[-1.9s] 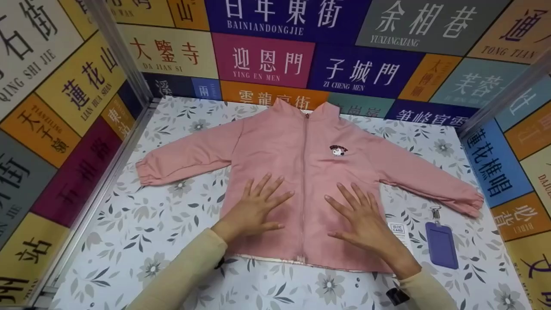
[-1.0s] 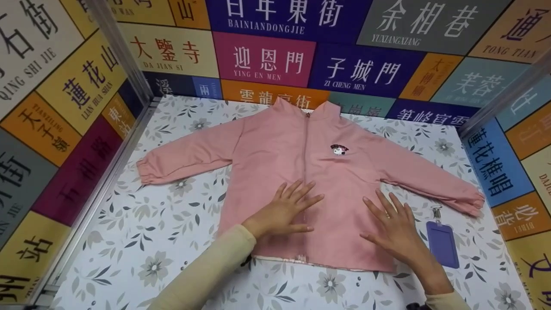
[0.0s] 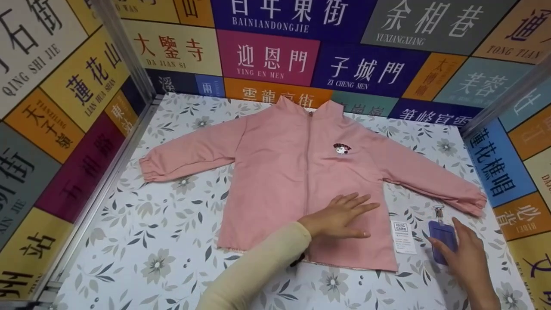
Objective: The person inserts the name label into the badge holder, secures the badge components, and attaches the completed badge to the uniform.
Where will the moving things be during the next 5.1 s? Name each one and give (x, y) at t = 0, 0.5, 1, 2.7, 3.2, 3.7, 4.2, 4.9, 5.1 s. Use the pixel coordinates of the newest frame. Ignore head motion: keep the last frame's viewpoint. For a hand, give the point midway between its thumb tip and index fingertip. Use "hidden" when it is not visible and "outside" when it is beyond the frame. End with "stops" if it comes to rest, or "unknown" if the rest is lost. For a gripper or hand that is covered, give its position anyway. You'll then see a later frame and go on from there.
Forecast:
purple badge holder: (443, 241) (444, 243) (444, 242) (449, 246) (444, 232) (403, 214) (354, 208) (331, 205) (328, 204)
metal badge clip with clear strap: (439, 212) (439, 213) (439, 212) (445, 216) (439, 197) (396, 180) (345, 174) (327, 172) (323, 171)
left hand: (380, 215) (393, 217) (403, 225) unknown
right hand: (448, 223) (458, 249) (455, 258) (466, 262) (459, 244) (420, 223) (371, 216) (345, 213) (342, 213)

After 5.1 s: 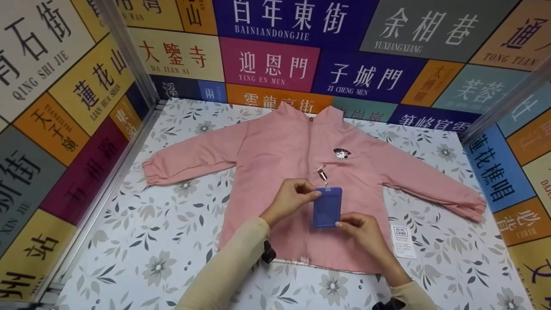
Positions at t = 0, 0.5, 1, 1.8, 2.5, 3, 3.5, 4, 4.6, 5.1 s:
purple badge holder: (327, 207) (319, 204) (320, 204) (321, 206) (320, 206) (319, 207) (318, 206) (318, 204) (314, 199) (316, 198)
right hand: (341, 217) (347, 205) (345, 197) (331, 171) (323, 170) (324, 170) (326, 167) (328, 166) stops

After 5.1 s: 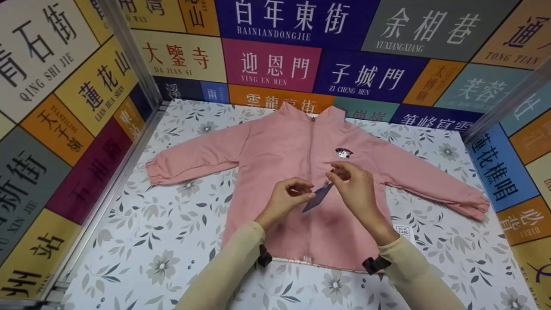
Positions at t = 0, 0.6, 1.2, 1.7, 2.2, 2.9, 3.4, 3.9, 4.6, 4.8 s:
metal badge clip with clear strap: (330, 176) (334, 178) (337, 183) (339, 181) (338, 181) (338, 181) stops
left hand: (319, 186) (319, 184) (330, 182) (336, 182) (336, 182) (335, 179) (332, 178) stops
right hand: (333, 164) (342, 166) (345, 174) (348, 171) (348, 173) (347, 173) (343, 175) (340, 182) stops

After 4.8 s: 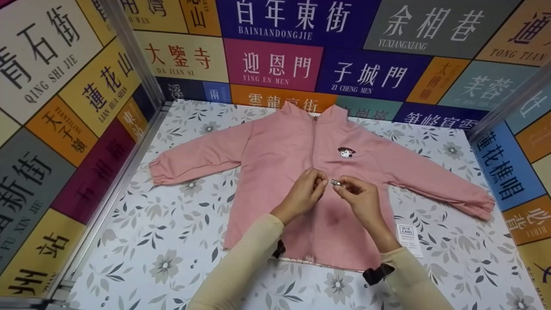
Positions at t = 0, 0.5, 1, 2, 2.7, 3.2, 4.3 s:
left hand: (332, 176) (332, 176) (331, 175) (327, 173) (324, 173) (321, 176) (316, 193)

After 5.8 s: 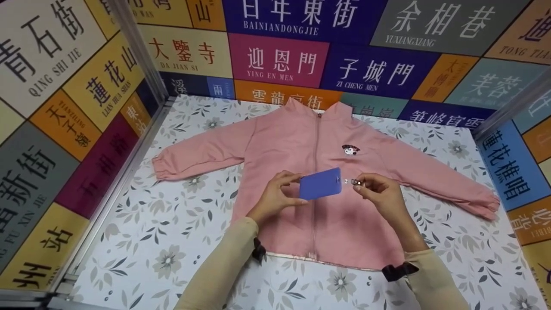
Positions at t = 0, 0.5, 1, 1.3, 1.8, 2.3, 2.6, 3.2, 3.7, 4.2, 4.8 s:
purple badge holder: (320, 184) (317, 181) (317, 183) (318, 186) (318, 187) (319, 187) (319, 190) (320, 195) stops
right hand: (360, 180) (362, 180) (358, 176) (358, 173) (358, 174) (359, 164) (344, 175) (337, 193) stops

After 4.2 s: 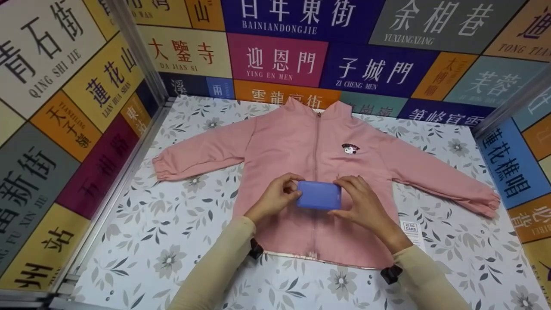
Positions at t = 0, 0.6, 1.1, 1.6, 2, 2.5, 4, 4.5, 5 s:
left hand: (308, 183) (309, 183) (311, 191) (312, 193) (312, 194) stops

